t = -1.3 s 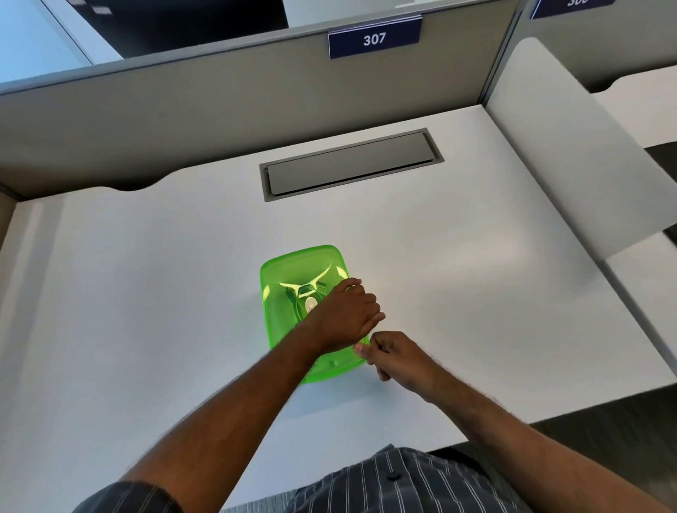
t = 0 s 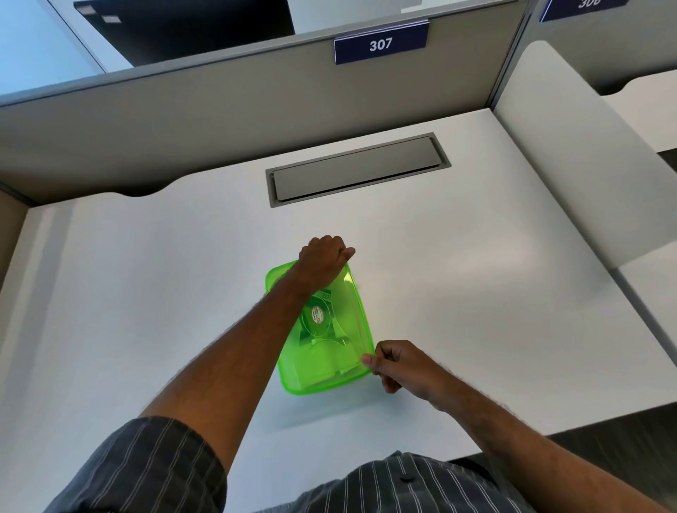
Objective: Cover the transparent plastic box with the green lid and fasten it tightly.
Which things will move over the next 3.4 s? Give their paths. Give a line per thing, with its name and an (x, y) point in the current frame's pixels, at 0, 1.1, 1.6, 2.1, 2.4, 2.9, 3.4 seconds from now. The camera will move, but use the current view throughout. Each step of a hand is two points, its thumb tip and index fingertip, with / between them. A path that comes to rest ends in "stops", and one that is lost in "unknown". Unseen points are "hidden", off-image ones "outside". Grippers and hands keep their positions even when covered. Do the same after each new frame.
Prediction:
transparent plastic box with green lid: (319, 324) (344, 342) (346, 352) (336, 312) (325, 268) (310, 220) (307, 206)
left hand: (348, 249)/(337, 256) (285, 326)/(276, 327) (283, 361)/(277, 366) (277, 323)/(270, 329) (268, 275)/(261, 282) (261, 225)/(254, 234) (258, 210)/(252, 217)
right hand: (363, 357)/(379, 371) (399, 306)/(396, 302) (400, 332)/(406, 333) (391, 295)/(396, 294) (375, 248)/(380, 249) (355, 203)/(359, 203) (352, 193)/(350, 186)

